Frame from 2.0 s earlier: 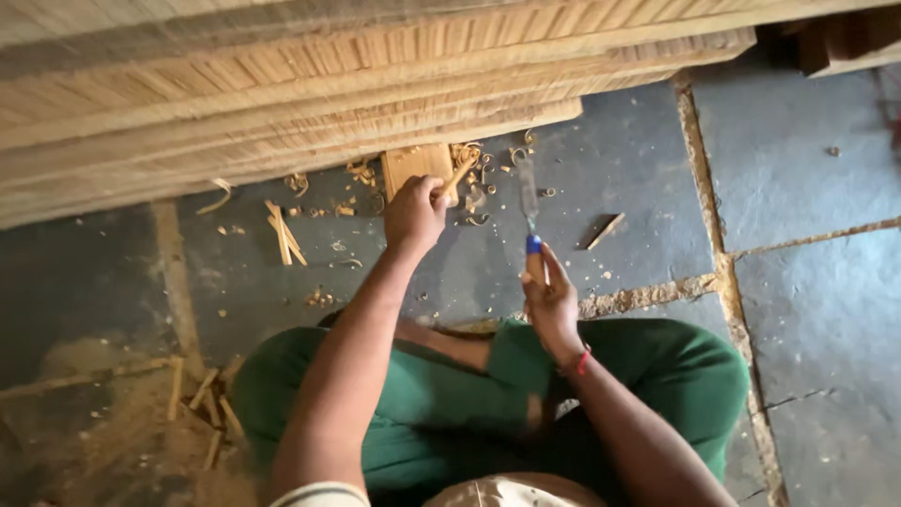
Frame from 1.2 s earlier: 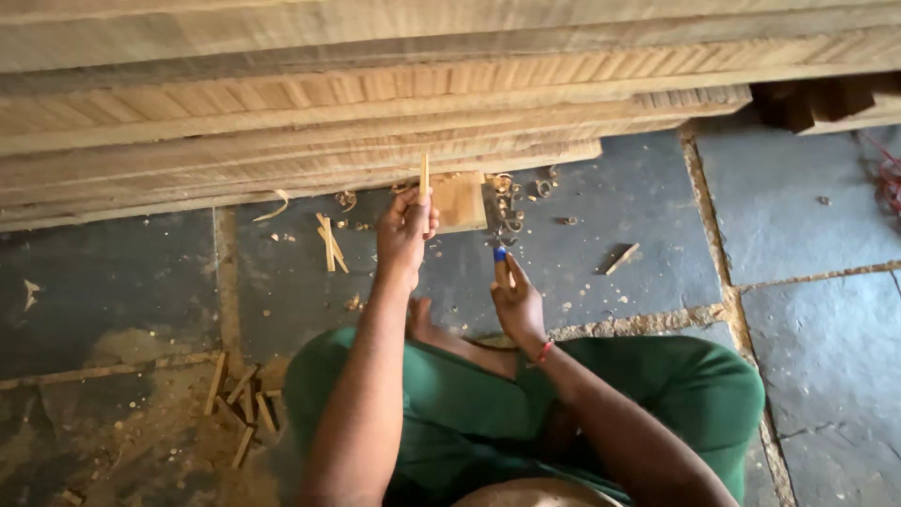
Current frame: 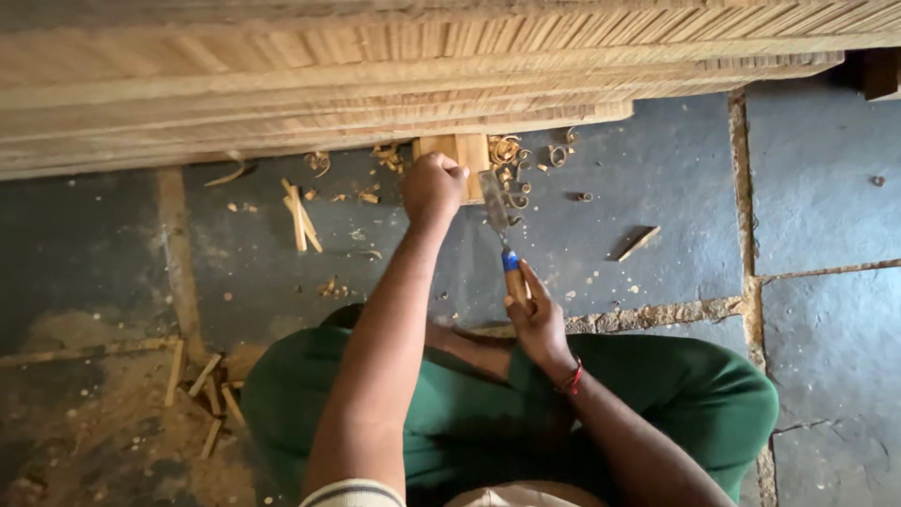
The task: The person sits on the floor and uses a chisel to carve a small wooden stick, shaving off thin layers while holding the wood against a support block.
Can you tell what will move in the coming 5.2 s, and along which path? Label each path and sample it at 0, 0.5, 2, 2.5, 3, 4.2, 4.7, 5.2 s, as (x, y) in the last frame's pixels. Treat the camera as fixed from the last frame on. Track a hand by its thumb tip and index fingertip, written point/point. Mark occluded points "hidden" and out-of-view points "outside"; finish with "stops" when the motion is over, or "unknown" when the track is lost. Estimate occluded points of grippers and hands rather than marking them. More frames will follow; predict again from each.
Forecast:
chisel with wooden handle and blue collar: (510, 256) (506, 283) (493, 274) (488, 239) (499, 294) (497, 263) (488, 224) (528, 237)
small thin wooden stick: (459, 158) (468, 150) (489, 167) (489, 167) (489, 167) (489, 167) (489, 167) (479, 170)
left hand: (466, 169)/(455, 172) (470, 168)/(456, 171) (504, 264)/(489, 221) (501, 226)/(487, 186) (506, 274)/(490, 229) (502, 254)/(489, 207) (497, 209)/(488, 169) (452, 180)/(448, 173)
right hand: (508, 299)/(525, 262) (511, 324)/(521, 288) (496, 306)/(505, 272) (488, 268)/(502, 235) (499, 313)/(507, 278) (494, 296)/(505, 262) (487, 252)/(502, 218) (522, 275)/(539, 242)

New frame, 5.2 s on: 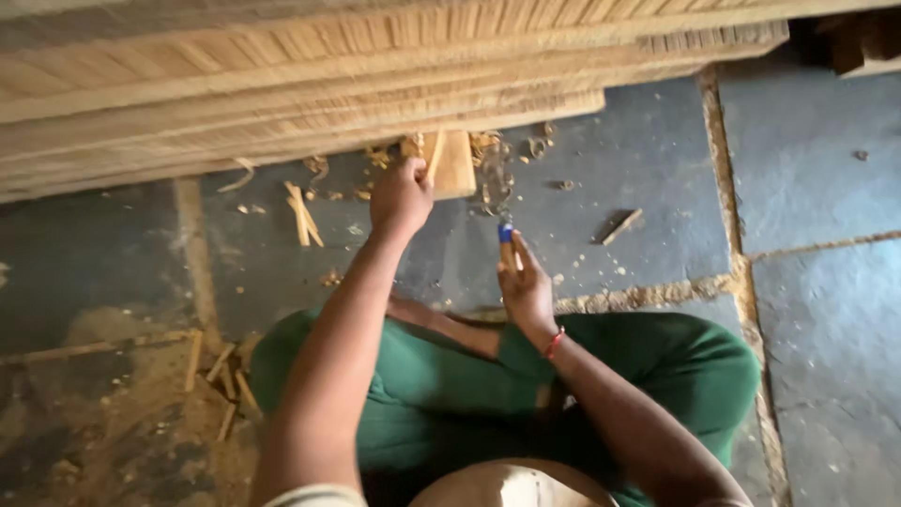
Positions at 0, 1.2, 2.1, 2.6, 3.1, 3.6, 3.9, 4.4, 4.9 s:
chisel with wooden handle and blue collar: (505, 231) (483, 235) (490, 236) (487, 259) (474, 258) (474, 246) (472, 238) (475, 263) (472, 257)
small thin wooden stick: (435, 158) (402, 176) (438, 159) (436, 163) (444, 155) stops
left hand: (430, 181)/(426, 175) (405, 178)/(399, 158) (437, 188)/(432, 177) (446, 172)/(429, 178) (471, 208)/(457, 199) (479, 237)/(462, 197) (480, 223)/(458, 178) (481, 250)/(464, 207) (479, 243)/(463, 198)
right hand: (502, 268)/(516, 236) (485, 270)/(497, 239) (491, 269)/(504, 237) (489, 290)/(502, 256) (480, 292)/(488, 256) (478, 281)/(484, 244) (475, 267)/(483, 231) (477, 294)/(485, 256) (473, 286)/(483, 247)

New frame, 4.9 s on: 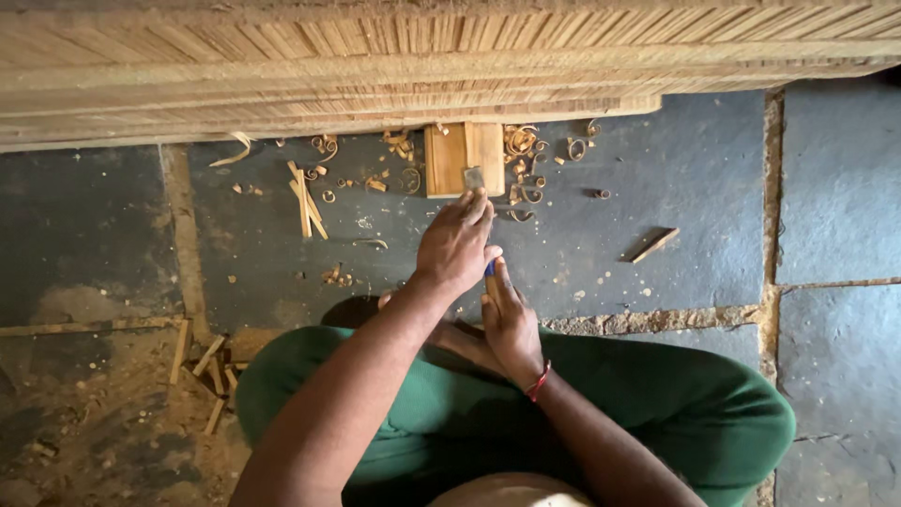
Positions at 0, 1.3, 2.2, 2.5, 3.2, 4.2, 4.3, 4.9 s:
chisel with wooden handle and blue collar: (490, 268) (495, 267) (542, 236) (522, 251) (499, 281) (501, 282) (502, 282) (498, 249)
small thin wooden stick: (469, 151) (469, 151) (477, 148) (479, 146) (476, 155) (486, 162) stops
left hand: (499, 252)/(486, 199) (504, 257)/(491, 202) (489, 172)/(471, 154) (478, 162)/(473, 162) (473, 167)/(461, 171) (509, 270)/(495, 223) (508, 269)/(495, 222) (505, 237)/(493, 190)
right hand: (487, 299)/(503, 257) (491, 299)/(507, 261) (528, 277)/(550, 243) (516, 289)/(538, 255) (498, 319)/(518, 277) (497, 315)/(513, 274) (496, 315)/(512, 274) (492, 283)/(509, 242)

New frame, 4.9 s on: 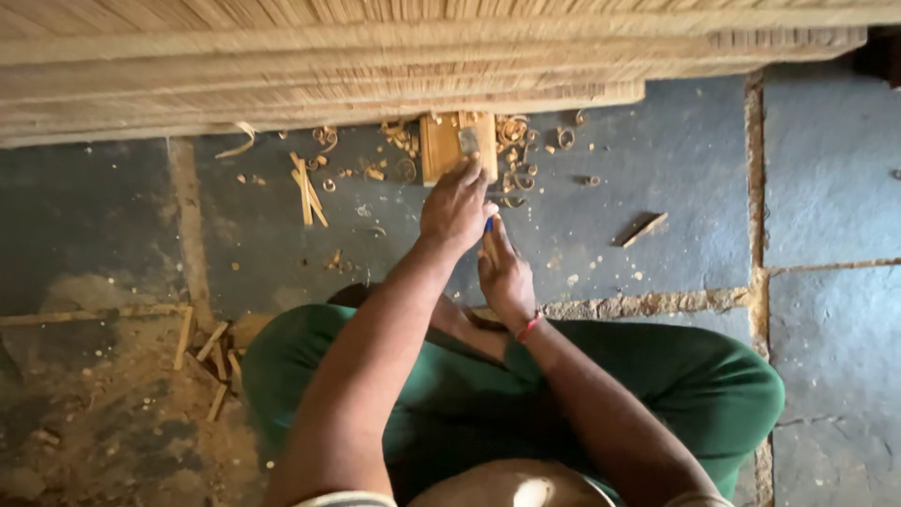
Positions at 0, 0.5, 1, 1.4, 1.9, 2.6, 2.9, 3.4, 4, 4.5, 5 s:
chisel with wooden handle and blue collar: (489, 223) (503, 263) (499, 248) (492, 203) (507, 251) (494, 206) (522, 211) (520, 228) (503, 253) (504, 243) (498, 218)
left hand: (496, 211)/(482, 165) (513, 245)/(496, 196) (503, 236)/(492, 189) (499, 187)/(487, 136) (516, 241)/(499, 190) (502, 196)/(490, 146) (504, 170)/(488, 132) (464, 144)/(463, 147) (467, 140)/(458, 142) (513, 230)/(496, 185) (508, 201)/(492, 158)
right hand: (484, 256)/(499, 214) (501, 288)/(516, 249) (493, 281)/(508, 241) (488, 230)/(502, 191) (504, 285)/(520, 246) (490, 240)/(504, 201) (512, 244)/(535, 205) (514, 260)/(537, 224) (503, 290)/(519, 249) (499, 279)/(517, 239) (493, 249)/(510, 208)

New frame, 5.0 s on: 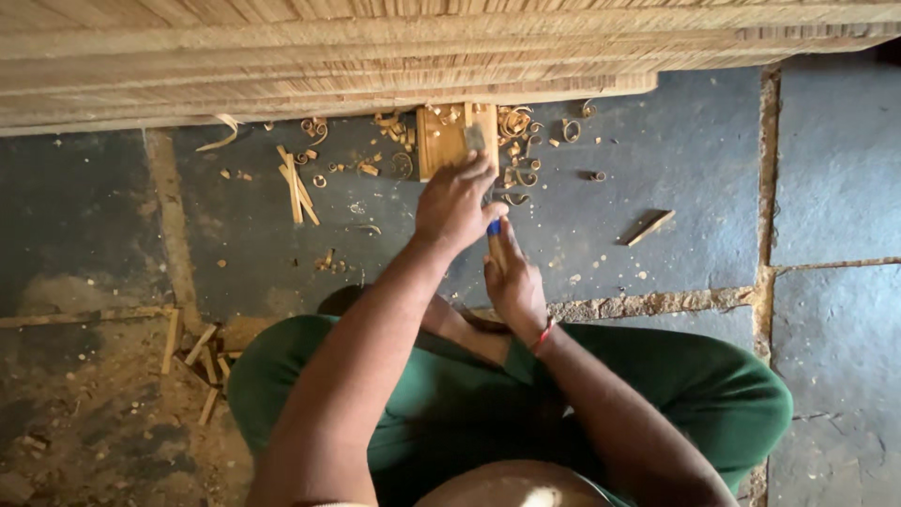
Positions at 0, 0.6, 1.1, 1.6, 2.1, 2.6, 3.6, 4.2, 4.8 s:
chisel with wooden handle and blue collar: (494, 225) (533, 237) (507, 264) (502, 264) (495, 236) (487, 207) (591, 250) (593, 257) (640, 309)
small thin wooden stick: (469, 124) (471, 129) (472, 134) (470, 134) (470, 134) (482, 126) (504, 110) (534, 257) (591, 331)
left hand: (505, 208)/(489, 163) (479, 151)/(469, 140) (474, 148)/(457, 152) (508, 248)/(493, 198) (504, 221)/(485, 164) (501, 193)/(488, 145) (532, 151)/(530, 143) (527, 253)/(527, 247) (605, 361)/(620, 320)
right hand: (490, 257)/(508, 216) (522, 273)/(548, 237) (507, 302)/(525, 261) (499, 291)/(516, 253) (490, 267)/(509, 225) (480, 248)/(501, 207) (576, 285)/(599, 251) (565, 308)/(585, 269) (614, 370)/(606, 326)

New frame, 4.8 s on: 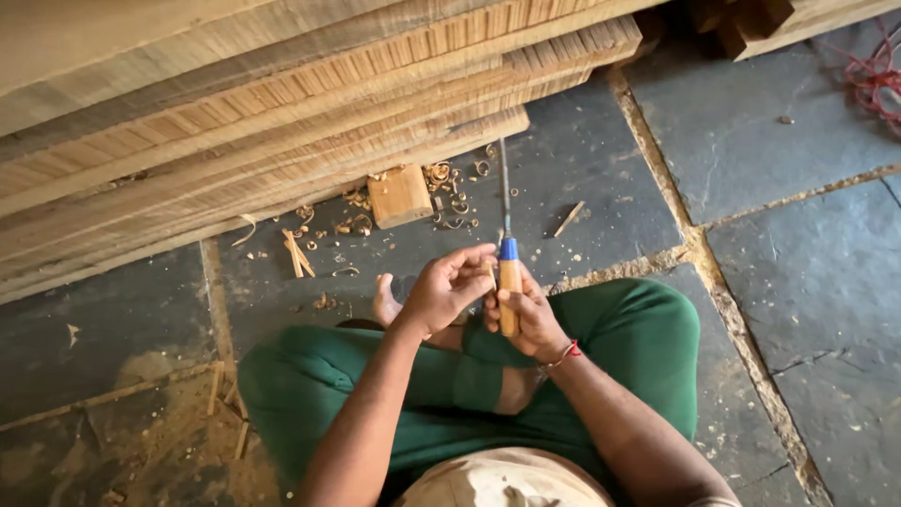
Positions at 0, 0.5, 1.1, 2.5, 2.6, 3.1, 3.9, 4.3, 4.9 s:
chisel with wooden handle and blue collar: (508, 245) (506, 246) (506, 247) (467, 263) (467, 264) (470, 261) (476, 265) (481, 264) (463, 260)
small thin wooden stick: (491, 277) (492, 283) (447, 275) (419, 249) (422, 249) (409, 201) (417, 198) (418, 203) (420, 210)
left hand: (486, 282)/(489, 252) (484, 258)/(485, 236) (437, 237)/(451, 236) (398, 232)/(394, 219) (401, 235)/(395, 218) (412, 202)/(407, 200) (412, 187)/(400, 177) (383, 193)/(386, 189) (417, 189)/(408, 196)
right hand: (504, 294)/(496, 268) (505, 291)/(493, 267) (493, 292)/(491, 259) (464, 300)/(462, 277) (464, 299)/(462, 277) (465, 295)/(468, 275) (472, 299)/(475, 276) (474, 297)/(477, 275) (464, 285)/(473, 257)

